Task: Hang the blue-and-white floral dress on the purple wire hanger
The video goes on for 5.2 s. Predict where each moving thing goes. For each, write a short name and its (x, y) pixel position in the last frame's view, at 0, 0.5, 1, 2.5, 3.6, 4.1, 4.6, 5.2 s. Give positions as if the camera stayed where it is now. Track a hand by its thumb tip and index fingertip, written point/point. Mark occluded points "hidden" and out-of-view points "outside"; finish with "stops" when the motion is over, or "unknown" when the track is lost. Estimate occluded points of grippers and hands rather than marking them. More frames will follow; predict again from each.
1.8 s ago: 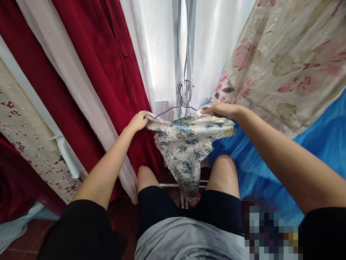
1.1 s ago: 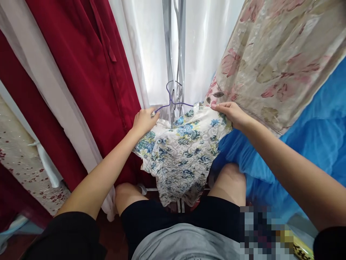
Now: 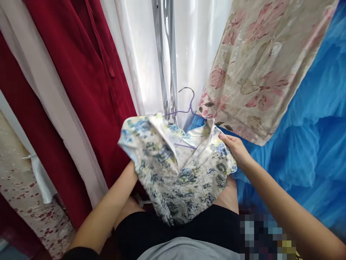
blue-and-white floral dress: (181, 173) (180, 173) (174, 171) (176, 160) (180, 160) (184, 159) (192, 158) (193, 184)
purple wire hanger: (188, 121) (176, 126) (179, 128) (180, 124) stops
right hand: (218, 135)/(217, 140) (210, 130)/(211, 138) (193, 179)/(189, 189) (196, 156)/(195, 157) (186, 134)/(187, 139) (186, 155)/(187, 159) (212, 166)/(218, 173) (195, 164)/(186, 165)

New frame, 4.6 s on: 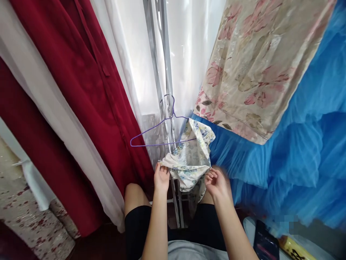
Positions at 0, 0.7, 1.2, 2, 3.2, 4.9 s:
blue-and-white floral dress: (189, 160) (190, 188) (188, 202) (167, 168) (172, 172) hidden
left hand: (162, 160)/(162, 162) (190, 162)/(191, 161) unknown
right hand: (210, 168)/(217, 175) (192, 167)/(183, 168) (192, 176)/(194, 179) (189, 146)/(184, 139) (202, 133)/(198, 142) (195, 221)/(190, 224)

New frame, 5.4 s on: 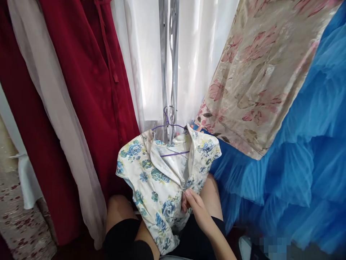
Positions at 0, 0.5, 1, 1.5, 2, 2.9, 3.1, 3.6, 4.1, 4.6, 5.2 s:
blue-and-white floral dress: (167, 184) (157, 186) (170, 177) (167, 173) (167, 178) (171, 184) (178, 187) (173, 212) (193, 189) (176, 175) (169, 169)
right hand: (183, 191)/(184, 204) (171, 191)/(170, 207) (166, 203)/(163, 222) (166, 138)/(168, 140) (169, 141)/(169, 151) (178, 167)/(176, 176) (186, 179)/(180, 184) (175, 192)/(173, 196) (209, 147)/(208, 149) (183, 134)/(185, 137) (184, 137)/(186, 139)

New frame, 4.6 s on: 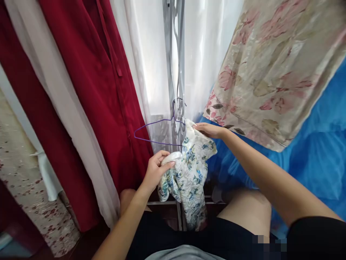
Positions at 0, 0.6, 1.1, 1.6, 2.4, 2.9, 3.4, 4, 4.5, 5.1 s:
blue-and-white floral dress: (188, 170) (179, 164) (180, 170) (182, 174) (158, 194) (185, 169) (184, 174) (181, 179) (179, 174) (185, 162)
purple wire hanger: (170, 130) (174, 125) (176, 125) (152, 130) (168, 143) (187, 121) (186, 124) (185, 130) stops
left hand: (175, 162)/(171, 159) (140, 139)/(142, 133) (150, 123)/(148, 125) (148, 120)/(148, 129) (185, 120)/(189, 115) (149, 153)/(156, 150) (158, 168)/(154, 162) (161, 189)/(159, 181) (160, 191)/(150, 185) (191, 195)/(194, 199)
right hand: (192, 127)/(195, 131) (194, 131)/(196, 133) (214, 135)/(214, 140) (204, 135)/(216, 147) (220, 137)/(218, 151) (228, 124)/(228, 134) (228, 129)/(228, 138) (237, 147)/(237, 146) (190, 181)/(195, 196) (196, 161)/(202, 177)

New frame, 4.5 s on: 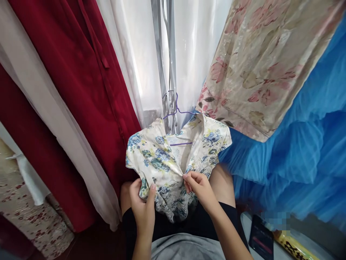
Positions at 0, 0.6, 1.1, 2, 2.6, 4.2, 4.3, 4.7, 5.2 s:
blue-and-white floral dress: (172, 168) (178, 155) (179, 153) (185, 158) (199, 167) (168, 162) (169, 162) (165, 167) (178, 163)
left hand: (153, 185)/(144, 179) (184, 186)/(187, 190) (182, 163)/(184, 159) (135, 153)/(137, 155) (179, 161)/(184, 161) unknown
right hand: (182, 173)/(187, 187) (188, 154)/(194, 169) (185, 122)/(185, 130) (180, 151)/(183, 160) (211, 159)/(207, 161) (183, 137)/(187, 142) (184, 137)/(188, 142) (178, 141)/(183, 146) (203, 128)/(206, 120)

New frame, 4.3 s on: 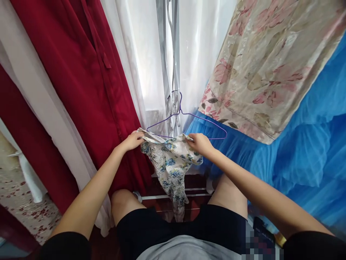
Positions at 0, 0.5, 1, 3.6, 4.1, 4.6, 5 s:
blue-and-white floral dress: (171, 162) (168, 167) (181, 163) hidden hidden (173, 169) (167, 169)
purple wire hanger: (182, 123) (181, 124) (182, 119) hidden hidden (174, 124) (174, 124)
right hand: (187, 137)/(190, 142) (180, 142)/(186, 147) (207, 128)/(209, 120) (194, 198)/(185, 196) (193, 177)/(188, 181) (182, 173)/(186, 181) (178, 168)/(181, 174)

